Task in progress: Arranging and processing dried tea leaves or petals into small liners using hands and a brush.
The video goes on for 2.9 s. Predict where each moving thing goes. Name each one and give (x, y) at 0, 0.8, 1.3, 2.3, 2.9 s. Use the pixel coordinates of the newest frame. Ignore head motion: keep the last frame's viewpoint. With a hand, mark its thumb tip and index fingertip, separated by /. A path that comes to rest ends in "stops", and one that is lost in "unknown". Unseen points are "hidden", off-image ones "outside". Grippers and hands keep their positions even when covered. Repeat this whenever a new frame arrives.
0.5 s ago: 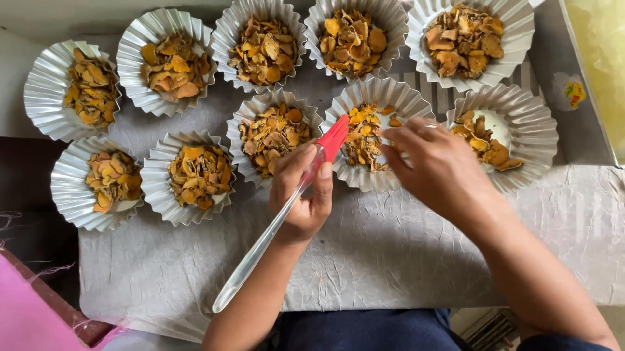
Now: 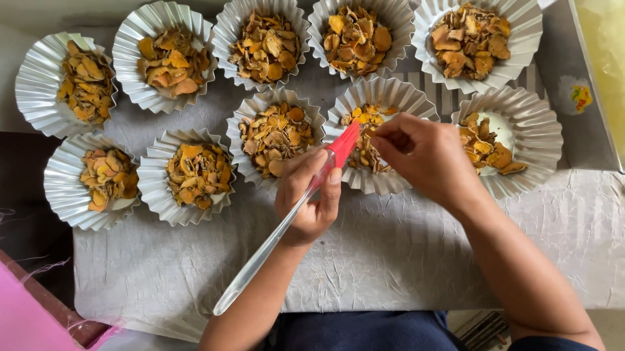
left hand: (337, 172)/(322, 153) (341, 170)/(328, 153) (330, 158)/(319, 142) (342, 165)/(330, 148) (343, 165)/(332, 147)
right hand: (376, 148)/(379, 138) (501, 162)/(505, 148) (369, 117)/(379, 117) (480, 153)/(493, 144) (376, 114)/(382, 120)

